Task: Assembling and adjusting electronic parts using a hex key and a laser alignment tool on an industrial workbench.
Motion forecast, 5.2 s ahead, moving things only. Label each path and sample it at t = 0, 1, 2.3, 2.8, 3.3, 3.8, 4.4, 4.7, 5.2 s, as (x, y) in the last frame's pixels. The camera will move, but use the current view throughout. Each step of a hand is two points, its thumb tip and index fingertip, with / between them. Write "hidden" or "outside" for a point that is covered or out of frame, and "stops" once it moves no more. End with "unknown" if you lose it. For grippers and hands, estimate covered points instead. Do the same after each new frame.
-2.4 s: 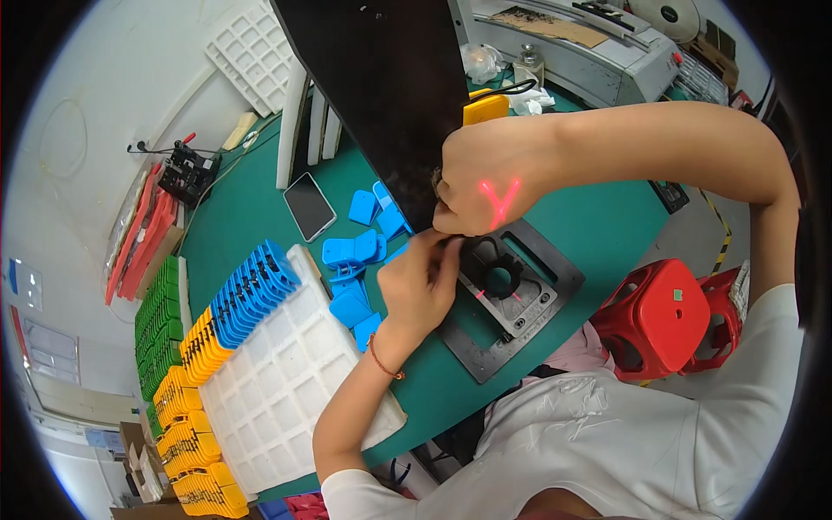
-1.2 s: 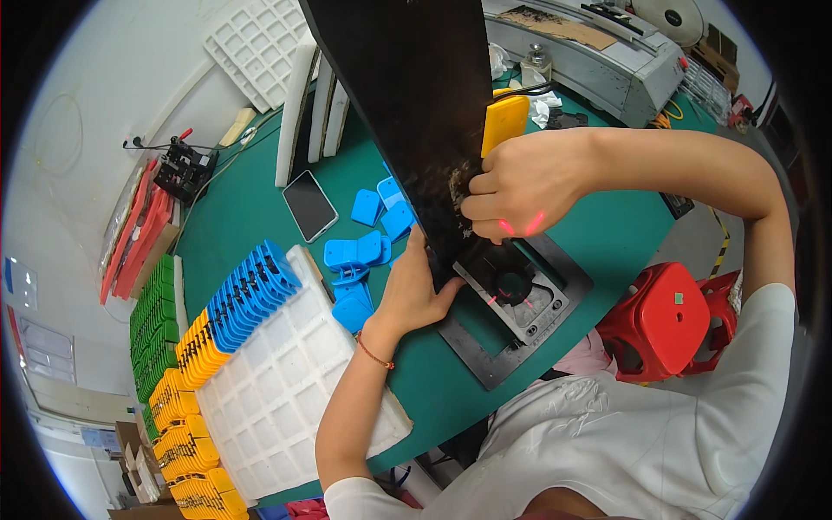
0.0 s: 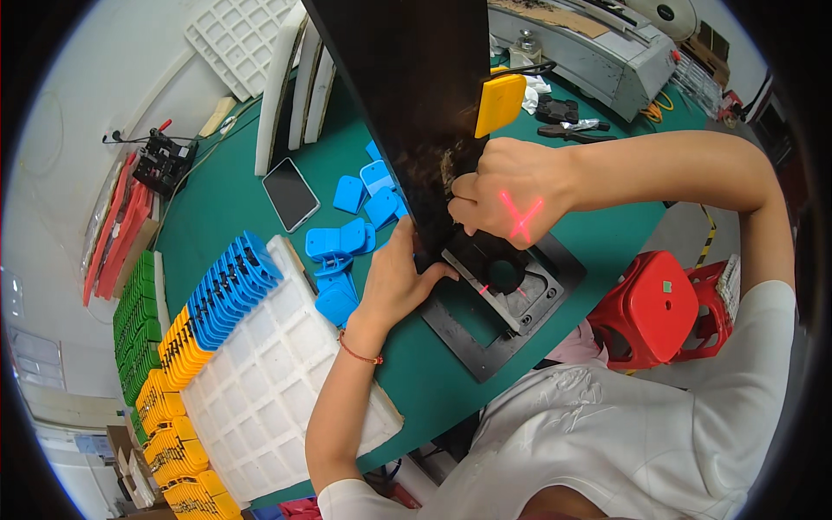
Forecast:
black L-shaped hex key: (462, 199) hidden (745, 450) (729, 468) (727, 462) (723, 460) (716, 468) (711, 472) (714, 390)
left hand: (453, 273)/(418, 215) (442, 271)/(406, 210) (435, 267)/(400, 220) (436, 268)/(401, 219) stops
right hand: (487, 230)/(482, 210) (693, 217)/(676, 245) (724, 404)/(729, 393) (720, 416)/(723, 409) (713, 424)/(713, 421) (712, 425)/(710, 422) (711, 430)/(707, 429) (707, 431)/(705, 428) (718, 333)/(683, 371)

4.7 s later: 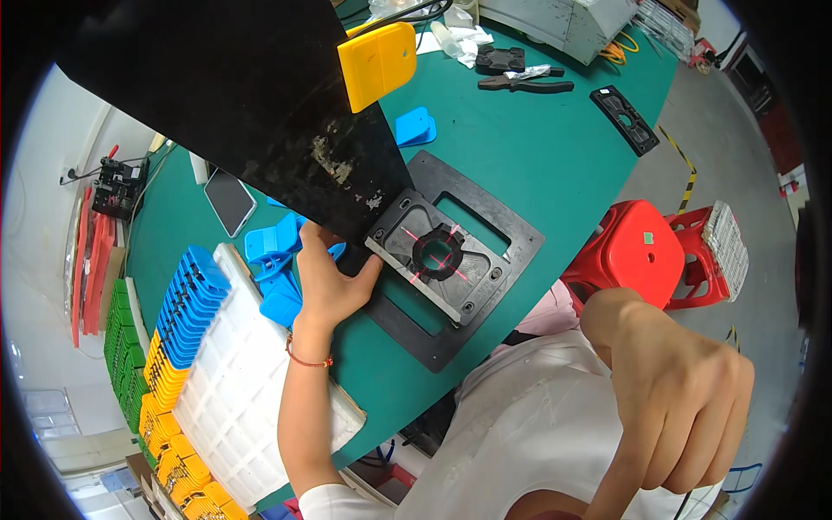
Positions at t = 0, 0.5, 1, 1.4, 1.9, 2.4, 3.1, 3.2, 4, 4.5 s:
black L-shaped hex key: (684, 503) (697, 405) (704, 414) (709, 420) (687, 500) (688, 493) (606, 215) (605, 212) (484, 172) hidden
left hand: (375, 251)/(327, 206) (377, 251)/(332, 206) (374, 251)/(325, 208) (371, 251)/(325, 206) (375, 249)/(323, 209) (374, 251)/(326, 211) (374, 251)/(329, 218) (376, 251)/(329, 217) (377, 253)/(332, 204) (390, 247)/(346, 201)
right hand: (685, 453)/(684, 446) (705, 337)/(660, 372) unknown

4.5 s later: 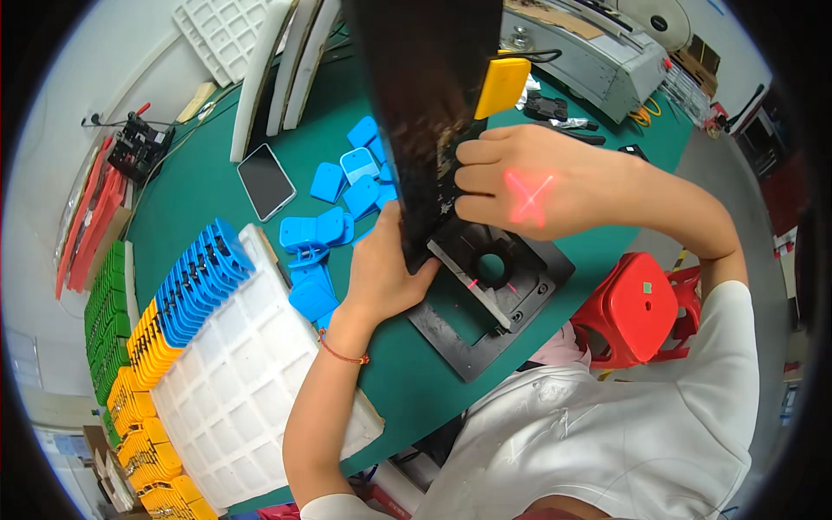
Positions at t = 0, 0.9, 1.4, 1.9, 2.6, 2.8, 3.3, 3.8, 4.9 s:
black L-shaped hex key: hidden hidden hidden hidden hidden hidden (473, 219) (497, 216) hidden
left hand: (434, 258)/(402, 206) (443, 259)/(410, 193) (441, 262)/(418, 197) (443, 264)/(414, 195) (441, 269)/(419, 199) (447, 269)/(423, 200) (470, 243)/(455, 223) (463, 236)/(458, 229) (417, 221)/(404, 201)
right hand: (494, 218)/(485, 205) (496, 199)/(479, 193) (497, 203)/(485, 196) (488, 210)/(487, 197) (483, 231)/(489, 209) (487, 217)/(491, 195) (486, 236)/(477, 215) (471, 96)/(461, 185) (470, 207)/(506, 181)

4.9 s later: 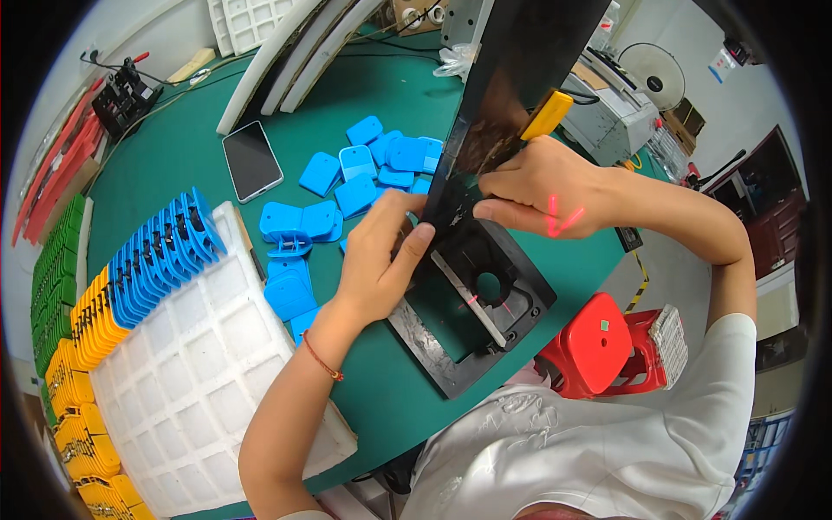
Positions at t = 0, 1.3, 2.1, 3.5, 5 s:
black L-shaped hex key: hidden hidden (585, 291) (580, 315) (565, 301)
left hand: (426, 227)/(416, 204) (429, 227)/(417, 224) (416, 228)/(399, 236) unknown
right hand: (487, 221)/(523, 203) (475, 218)/(517, 211) (603, 299)/(619, 287) (598, 335)/(623, 312) (583, 297)/(618, 305)

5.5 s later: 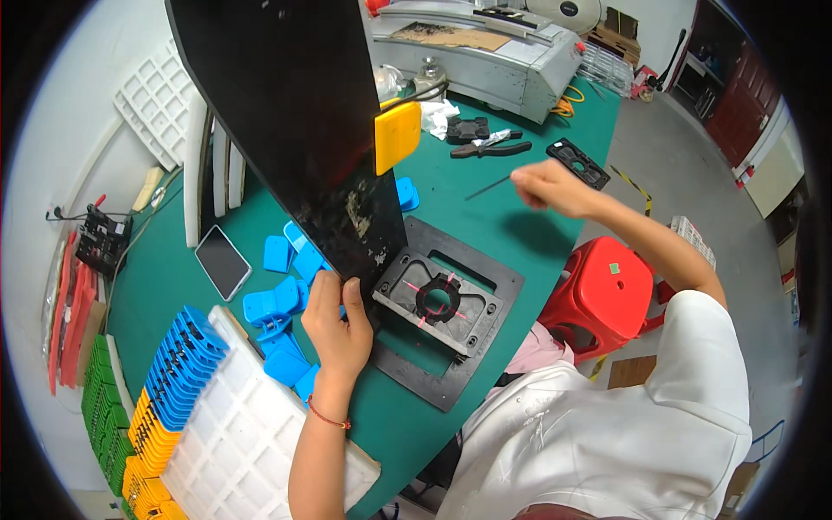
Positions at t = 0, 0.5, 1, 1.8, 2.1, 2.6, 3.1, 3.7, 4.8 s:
black square plastic block: (467, 129) (462, 133) (518, 137) (539, 320) (537, 319) (537, 321) (647, 359) (563, 313) (536, 279)
left hand: (353, 279)/(346, 293) (344, 283)/(339, 301) (342, 282)/(337, 303) (344, 281)/(342, 303) (346, 281)/(342, 305) (344, 282)/(341, 304) (346, 270)/(340, 291) (343, 271)/(336, 285) (338, 282)/(333, 262)
right hand: (513, 175)/(534, 203) (458, 150)/(468, 111) (522, 143)/(506, 165) (529, 338)/(527, 328) (529, 339)/(527, 334) (522, 342)/(536, 326) (628, 374)/(643, 337) (545, 317)/(571, 292) (534, 301)/(535, 270)

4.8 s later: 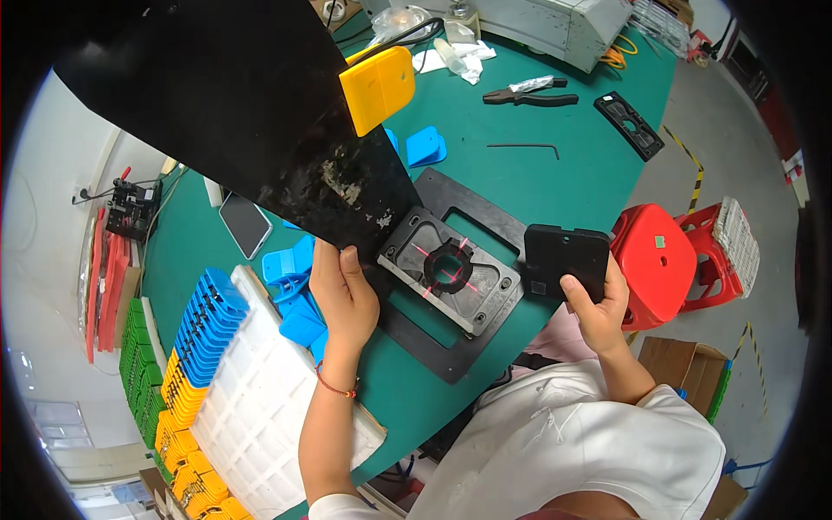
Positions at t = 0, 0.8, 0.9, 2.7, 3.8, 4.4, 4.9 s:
black square plastic block: (566, 264) (468, 395) (448, 398) (404, 363) (396, 377) (344, 404) (380, 487)
left hand: (349, 245)/(346, 223) (461, 433)/(444, 373) (439, 412)/(420, 378) (379, 355)/(373, 343) (362, 374)/(353, 360) (348, 412)/(337, 397) (362, 515)/(329, 503)
right hand: (565, 279)/(571, 243) (484, 421)/(475, 382) (472, 428)/(461, 387) unknown

